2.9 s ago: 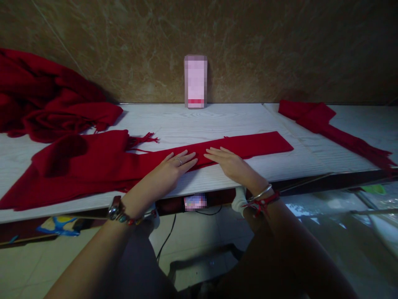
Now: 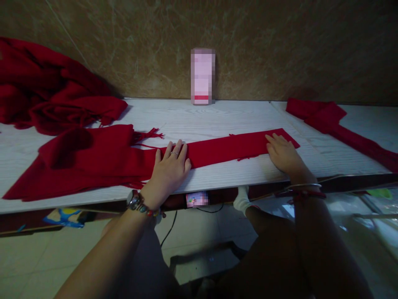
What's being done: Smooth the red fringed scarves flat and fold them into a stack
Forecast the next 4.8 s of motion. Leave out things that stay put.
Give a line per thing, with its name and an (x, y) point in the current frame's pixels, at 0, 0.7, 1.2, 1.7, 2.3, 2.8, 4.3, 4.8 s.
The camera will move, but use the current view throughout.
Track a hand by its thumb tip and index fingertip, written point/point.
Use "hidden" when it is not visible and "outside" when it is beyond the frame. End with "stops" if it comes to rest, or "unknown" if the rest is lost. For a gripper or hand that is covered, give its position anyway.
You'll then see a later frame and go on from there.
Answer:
red fringed scarf: (151, 163) (150, 162) (151, 163) (150, 163) (150, 162) (151, 162) (162, 161) (164, 161)
left hand: (187, 159)/(186, 145) (194, 160)/(189, 146) (193, 160)/(188, 146) (194, 160)/(188, 145) (193, 161)/(188, 146) (192, 160)/(189, 146) (149, 157)/(154, 145) (156, 165)/(159, 153)
right hand: (264, 145)/(260, 136) (228, 148)/(222, 138) (260, 138)/(258, 131) (226, 146)/(220, 137) (277, 137)/(280, 130) (245, 146)/(242, 138) (195, 155)/(187, 144) (200, 164)/(191, 155)

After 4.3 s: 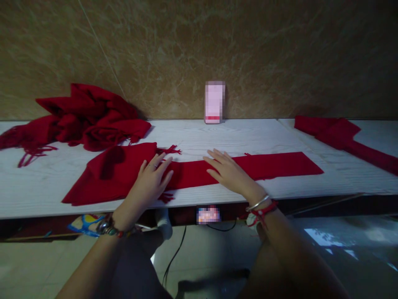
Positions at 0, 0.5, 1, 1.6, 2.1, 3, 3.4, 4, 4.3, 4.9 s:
red fringed scarf: (180, 174) (181, 174) (172, 173) (171, 173) (175, 174) (219, 157) (226, 164) (229, 165) (231, 166) (227, 167)
left hand: (169, 171)/(173, 160) (175, 178)/(177, 167) (207, 180)/(208, 165) (204, 168)/(207, 161) (210, 164)/(209, 164) (270, 121)/(275, 116) (297, 148)/(293, 135) (232, 183)/(236, 160) (199, 163)/(189, 146) (181, 163)/(179, 148)
right hand: (210, 169)/(202, 159) (214, 178)/(206, 169) (224, 181)/(215, 179) (217, 178)/(216, 180) (215, 177)/(214, 181) (302, 139)/(285, 129) (313, 153)/(301, 144) (304, 162)/(291, 151) (300, 164)/(288, 149) (259, 158)/(251, 151)

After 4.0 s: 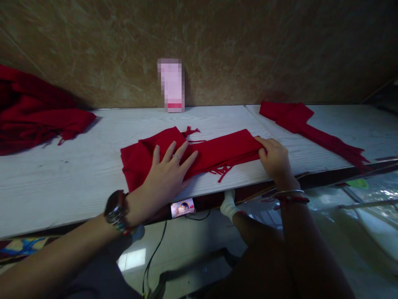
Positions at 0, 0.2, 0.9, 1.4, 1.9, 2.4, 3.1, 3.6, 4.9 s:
red fringed scarf: (190, 158) (189, 159) (187, 160) (172, 161) (136, 169) (132, 168) (132, 169) (130, 169) (134, 173)
left hand: (190, 176)/(194, 152) (147, 159)/(139, 140) (131, 160)/(131, 143) (99, 155)/(86, 126) unknown
right hand: (261, 148)/(251, 138) (257, 150)/(248, 135) (218, 148)/(213, 140) (219, 150)/(213, 142) (222, 149)/(217, 142) (220, 149)/(217, 141) (257, 144)/(255, 137) (257, 142)/(257, 136) (272, 124)/(274, 114)

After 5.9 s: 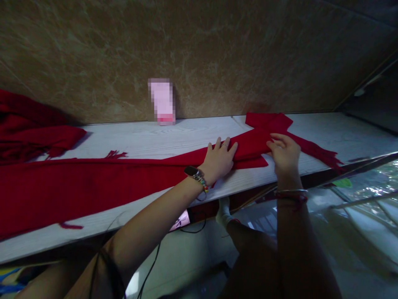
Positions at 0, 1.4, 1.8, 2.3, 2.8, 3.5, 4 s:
left hand: (231, 160)/(236, 144) (233, 174)/(231, 157) (235, 175)/(238, 155) (238, 162)/(235, 152) (241, 168)/(243, 157) (240, 168)/(240, 157) (233, 164)/(230, 151)
right hand: (265, 143)/(266, 136) (258, 154)/(253, 146) (265, 149)/(262, 142) (265, 157)/(262, 153) (265, 158)/(262, 156) (262, 155)/(259, 149) (251, 154)/(247, 148)

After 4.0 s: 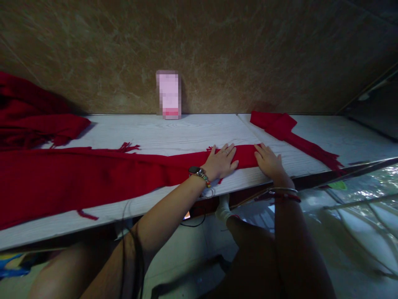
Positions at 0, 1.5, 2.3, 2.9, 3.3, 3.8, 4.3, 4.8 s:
red fringed scarf: (142, 173) (131, 170) (133, 175) (136, 176) stops
left hand: (238, 162)/(235, 149) (210, 160)/(203, 144) (168, 176)/(166, 157) (145, 165)/(151, 153) (134, 159)/(143, 154) (142, 178)/(149, 170) (118, 175)/(128, 161) (114, 179)/(123, 162)
right hand: (255, 153)/(251, 146) (236, 153)/(232, 147) (195, 168)/(190, 158) (207, 168)/(189, 160) (204, 166)/(192, 162) stops

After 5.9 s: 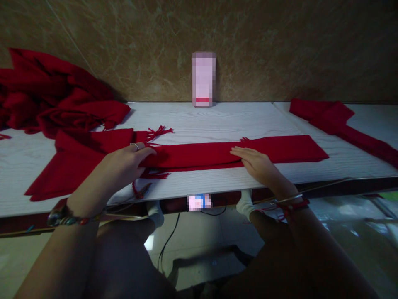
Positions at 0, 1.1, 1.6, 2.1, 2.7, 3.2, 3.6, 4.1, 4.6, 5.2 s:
left hand: (142, 163)/(154, 155) (138, 163)/(152, 156) (140, 158)/(153, 144) (141, 160)/(151, 148) (162, 165)/(174, 160) (197, 172)/(199, 155) (198, 168)/(197, 154) (190, 157)/(181, 152) (188, 156)/(184, 148) (184, 153)/(179, 146)
right hand: (243, 158)/(225, 153) (243, 161)/(228, 158) (243, 163)/(227, 159) (242, 163)/(226, 160) (243, 162)/(228, 159) (235, 161)/(220, 156) (233, 164)/(216, 161) stops

